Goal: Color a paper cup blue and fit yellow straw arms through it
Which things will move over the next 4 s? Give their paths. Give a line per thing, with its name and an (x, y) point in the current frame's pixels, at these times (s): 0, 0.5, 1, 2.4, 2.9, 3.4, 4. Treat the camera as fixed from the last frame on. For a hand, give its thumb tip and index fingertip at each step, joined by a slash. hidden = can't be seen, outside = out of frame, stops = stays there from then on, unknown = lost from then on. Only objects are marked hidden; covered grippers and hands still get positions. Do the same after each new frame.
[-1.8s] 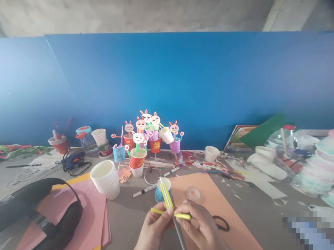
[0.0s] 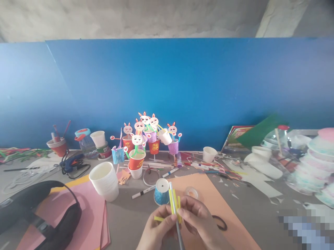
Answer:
pale blue straw with yellow straw arms: (175, 212) (169, 210) (172, 214) (171, 218) (168, 216) (175, 210) (174, 211)
left hand: (176, 214)/(178, 220) (172, 210)/(175, 209) (170, 210)/(173, 203) (172, 209)/(173, 211) (167, 207)/(169, 204) (173, 218)/(177, 215) (173, 216)/(177, 223)
right hand: (177, 208)/(177, 214) (175, 218)/(171, 208) (180, 215)/(172, 205) (181, 218)/(176, 225) (179, 217)/(175, 221) (187, 214)/(182, 212) (184, 211)/(182, 213)

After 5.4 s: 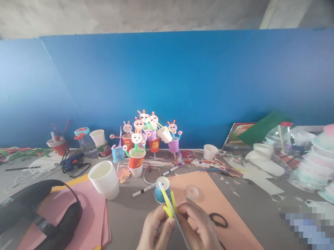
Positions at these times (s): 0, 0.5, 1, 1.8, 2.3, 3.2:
left hand: (174, 217)/(176, 229) (175, 219)/(174, 227) (172, 215)/(172, 225) (172, 217)/(169, 227) (172, 216)/(172, 224) (173, 215)/(173, 222)
right hand: (176, 214)/(177, 226) (178, 209)/(177, 218) (179, 211)/(180, 225) (177, 212)/(182, 229) (178, 212)/(182, 228) (176, 211)/(178, 224)

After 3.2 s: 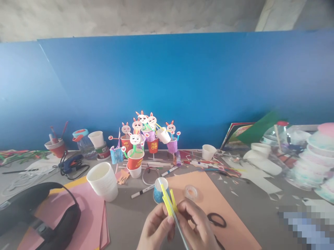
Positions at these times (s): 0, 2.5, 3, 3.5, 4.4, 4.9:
right hand: (174, 211)/(176, 224) (178, 219)/(174, 219) (180, 217)/(172, 221) (177, 218)/(173, 218) (177, 225)/(168, 213) (179, 222)/(172, 217)

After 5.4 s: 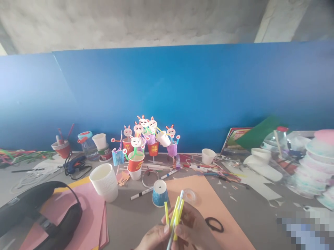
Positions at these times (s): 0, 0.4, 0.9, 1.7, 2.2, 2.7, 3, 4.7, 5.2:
blue paper cup: (160, 193) (160, 193) (160, 193) (160, 193) (161, 193) (157, 188) (164, 197) (171, 213) (171, 211)
pale blue straw with yellow straw arms: (175, 219) (176, 214) (175, 207) (178, 208) (183, 205) (195, 201) (213, 197) (201, 223) (198, 223)
right hand: (176, 230)/(169, 218) (177, 216)/(171, 210) (175, 207)/(168, 207) (176, 209)/(171, 205) (178, 201)/(177, 203) (195, 193)/(189, 195) (220, 187)/(214, 185) (199, 216)/(195, 217) (195, 215)/(190, 215)

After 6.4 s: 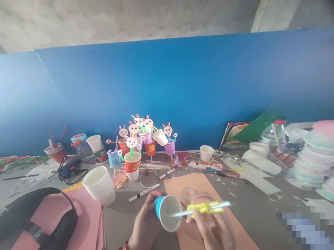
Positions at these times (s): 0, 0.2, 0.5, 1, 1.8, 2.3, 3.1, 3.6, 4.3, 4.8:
blue paper cup: (168, 212) (169, 213) (169, 210) (167, 212) (166, 213) (166, 215) (170, 221) (171, 221) (165, 211) (167, 210)
pale blue straw with yellow straw arms: (198, 209) (202, 211) (204, 208) (198, 225) (196, 227) (195, 226) (196, 239) (197, 233) (192, 229) (186, 205)
left hand: (158, 201)/(160, 198) (158, 201)/(161, 199) (158, 199)/(161, 197) (157, 200)/(162, 197) (157, 200)/(161, 197) (157, 200)/(162, 197) (162, 203)/(168, 203) (164, 203)/(169, 204) (156, 199)/(159, 199) (159, 201)/(162, 201)
right hand: (195, 210)/(193, 210) (196, 210)/(192, 207) (198, 208)/(194, 209) (188, 218)/(188, 222) (176, 212)/(173, 215) (176, 211)/(172, 211) (172, 213)/(169, 212) (172, 211)/(171, 210) (166, 222)/(168, 202) (177, 207)/(174, 205)

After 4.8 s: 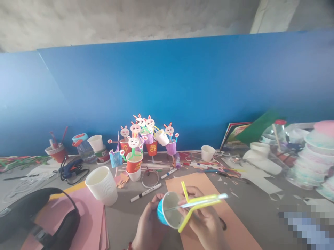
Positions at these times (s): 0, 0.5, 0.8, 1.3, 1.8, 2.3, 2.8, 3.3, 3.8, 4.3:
blue paper cup: (170, 210) (180, 225) (183, 230) (181, 226) (182, 227) (181, 226) (179, 225) (179, 232) (174, 223) (178, 227)
pale blue straw with yellow straw arms: (189, 204) (188, 196) (184, 197) (185, 195) (192, 196) (183, 197) (182, 202) (188, 215) (180, 212) (178, 204)
left hand: (161, 201)/(165, 200) (170, 218)/(178, 208) (172, 239)/(180, 211) (175, 246)/(179, 207) outside/(178, 205) outside/(178, 206) outside/(175, 205) (167, 226)/(174, 209) (172, 247)/(169, 196) outside/(173, 204)
right hand: (180, 207)/(177, 205) (180, 209)/(177, 209) (175, 220)/(176, 220) (180, 206)/(181, 191) (190, 203)/(198, 176) (187, 204)/(176, 192) (187, 213)/(176, 195) (188, 222)/(179, 213) (188, 241)/(168, 210) (189, 212)/(174, 203)

